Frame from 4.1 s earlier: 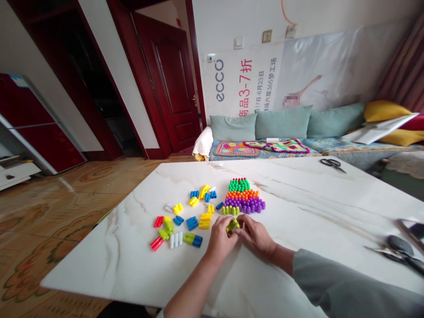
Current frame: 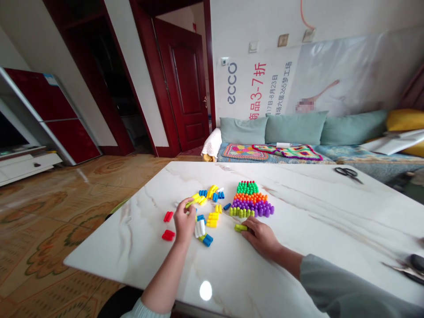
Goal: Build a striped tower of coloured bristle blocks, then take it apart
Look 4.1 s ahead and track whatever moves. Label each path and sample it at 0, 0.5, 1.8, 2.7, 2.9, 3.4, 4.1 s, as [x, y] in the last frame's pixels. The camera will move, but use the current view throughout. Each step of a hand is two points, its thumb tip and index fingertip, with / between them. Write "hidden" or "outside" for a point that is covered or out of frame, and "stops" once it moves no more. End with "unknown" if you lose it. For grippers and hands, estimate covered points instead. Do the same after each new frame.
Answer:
lime green block: [241, 228] [252, 229] [223, 256] [250, 229] [267, 228] [269, 226] [259, 218]
lime green block: [189, 204] [235, 224] hidden [234, 221] [240, 229] [228, 214] [230, 217]
lime green block: hidden [231, 238] hidden [219, 236] [224, 240] [220, 231] [223, 232]
white block: [200, 228] [224, 251] [218, 256] [216, 205] stops
left hand: [195, 206]/[195, 201] [239, 226]/[238, 223] unknown
right hand: [246, 231]/[242, 230] [247, 218]/[243, 220] [221, 264]/[211, 253] [247, 223]/[247, 226] [258, 221]/[261, 227] [269, 221]/[265, 219] [263, 226]/[263, 230]

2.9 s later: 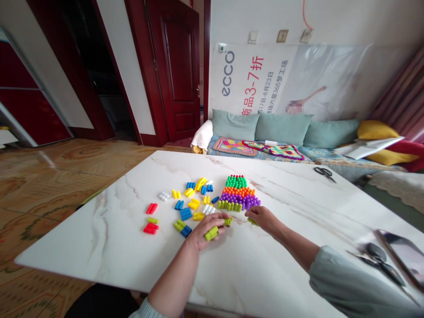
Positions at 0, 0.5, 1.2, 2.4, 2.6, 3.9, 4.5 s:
lime green block: [252, 221] [255, 218] [246, 210] stops
lime green block: [227, 222] [216, 207] [218, 210] [231, 225] [240, 215] [251, 210] [251, 209]
lime green block: [211, 233] [209, 224] [211, 226] [219, 236] [219, 236] [219, 236] [215, 227]
left hand: [224, 220]/[226, 216] [215, 208]/[215, 203] [217, 210]/[218, 205] [231, 226]/[230, 210] [227, 219]/[225, 208] [225, 215]/[224, 210] [218, 211]/[219, 208]
right hand: [245, 213]/[247, 219] [255, 214]/[252, 212] [249, 218]/[249, 223] [234, 226]/[228, 209] [246, 218]/[238, 208] [253, 218]/[249, 218] [213, 233]/[217, 223]

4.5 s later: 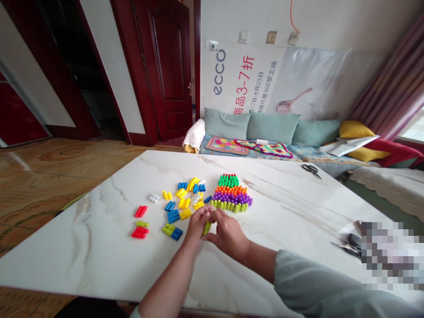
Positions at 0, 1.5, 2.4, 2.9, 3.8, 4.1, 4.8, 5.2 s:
lime green block: [207, 229] [245, 202] [252, 207] [247, 208] [252, 208] stops
red block: [140, 233] [140, 233] [140, 233] [140, 233] [149, 230] [164, 219] stops
lime green block: [168, 230] [168, 230] [168, 230] [168, 230] [168, 230] [168, 230] [180, 223] [194, 220]
blue block: [177, 234] [177, 234] [177, 234] [177, 234] [177, 234] [177, 234] [189, 218] [217, 222]
left hand: [211, 211]/[212, 208] [222, 223]/[221, 220] [221, 221]/[221, 219] [221, 221]/[221, 219] [152, 229]/[157, 218] [161, 224]/[170, 211] [185, 224]/[185, 219] [200, 219]/[201, 221]
right hand: [206, 234]/[210, 224] [249, 204]/[246, 200] [257, 209]/[254, 206] [246, 211]/[247, 210] [226, 233]/[228, 235] [226, 232]/[228, 234] [221, 232]/[219, 226] [220, 224]/[216, 223]

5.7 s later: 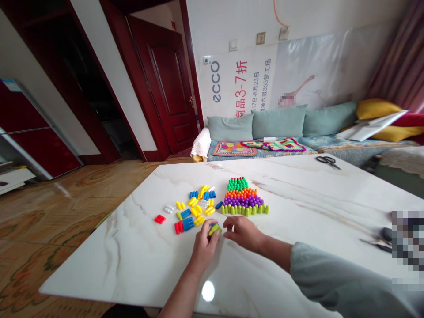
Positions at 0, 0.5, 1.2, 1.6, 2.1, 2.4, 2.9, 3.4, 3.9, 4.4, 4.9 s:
small lime green block: [179, 216] [179, 216] [179, 216] [179, 216] [179, 216] [179, 215] [180, 215] [181, 215] [203, 223] [231, 233] [235, 231]
lime green block: [214, 230] [212, 216] [225, 209] stops
yellow block: [199, 221] [199, 221] [199, 221] [199, 221] [199, 221] [197, 214] stops
left hand: [218, 230]/[218, 225] [214, 218]/[214, 217] [223, 213]/[222, 207] [228, 218]/[228, 218] [202, 211]/[204, 207] [198, 216]/[193, 207] [196, 217]/[191, 208] [192, 215]/[186, 210] [187, 219]/[189, 207] [230, 228]/[230, 228] [237, 234]/[236, 230]
right hand: [227, 234]/[224, 229] [241, 237]/[239, 239] stops

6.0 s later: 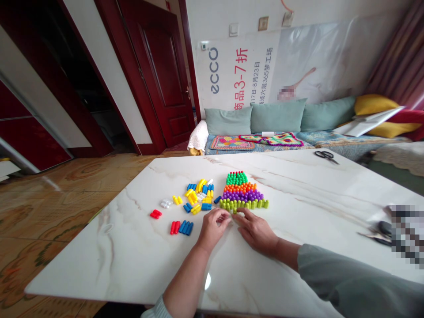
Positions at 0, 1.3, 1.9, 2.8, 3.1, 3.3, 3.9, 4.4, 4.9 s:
yellow block: [201, 185] [201, 185] [202, 184] [204, 184] [201, 185] [202, 202] [226, 221] stops
yellow block: [178, 200] [178, 200] [178, 200] [178, 200] [178, 200] [178, 200] [186, 198] hidden hidden
yellow block: [191, 197] [191, 197] [191, 197] [191, 197] [191, 197] [192, 198] [193, 199] [196, 196] [220, 212]
yellow block: [196, 209] [196, 209] [196, 209] [196, 209] [196, 209] [196, 209] [196, 209] [196, 209] [205, 211]
left hand: [228, 219]/[230, 218] [230, 221]/[236, 219] [195, 190]/[203, 180] [200, 190]/[206, 186] [197, 190]/[203, 188] [198, 206]/[206, 204] [184, 205]/[190, 192] [198, 204]/[194, 195] [206, 213]/[210, 209]
right hand: [242, 228]/[231, 217] [243, 227]/[235, 225] stops

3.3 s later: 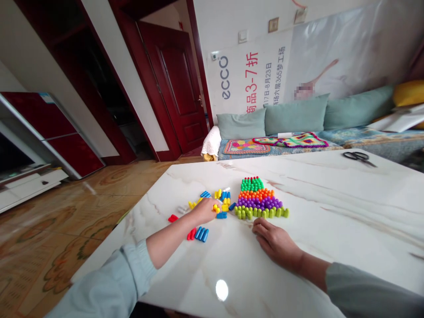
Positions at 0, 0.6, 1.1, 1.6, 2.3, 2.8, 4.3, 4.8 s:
blue block: [221, 216] [221, 216] [221, 216] [224, 217] hidden hidden [226, 226] [226, 226]
yellow block: [217, 208] [241, 230] stops
yellow block: [192, 205] [201, 204] hidden hidden hidden hidden hidden hidden
yellow block: [207, 205] [207, 206] [210, 203] [235, 220] stops
yellow block: [211, 216] [211, 216] [211, 216] [220, 218] [217, 226] [217, 226] [233, 236] [233, 237]
yellow block: [225, 208] [225, 208] [225, 208] [225, 208] [229, 207] [229, 207] hidden [216, 232]
small yellow block: [218, 194] [218, 194] [218, 194] [218, 194] [218, 194] [218, 194] [218, 194] [219, 205]
left hand: [212, 212]/[221, 211] [199, 211]/[204, 198] [213, 210]/[209, 201] [220, 220]/[224, 216] [226, 213]/[234, 203] [227, 213]/[230, 207] [231, 227]/[234, 215] [217, 198]/[223, 191]

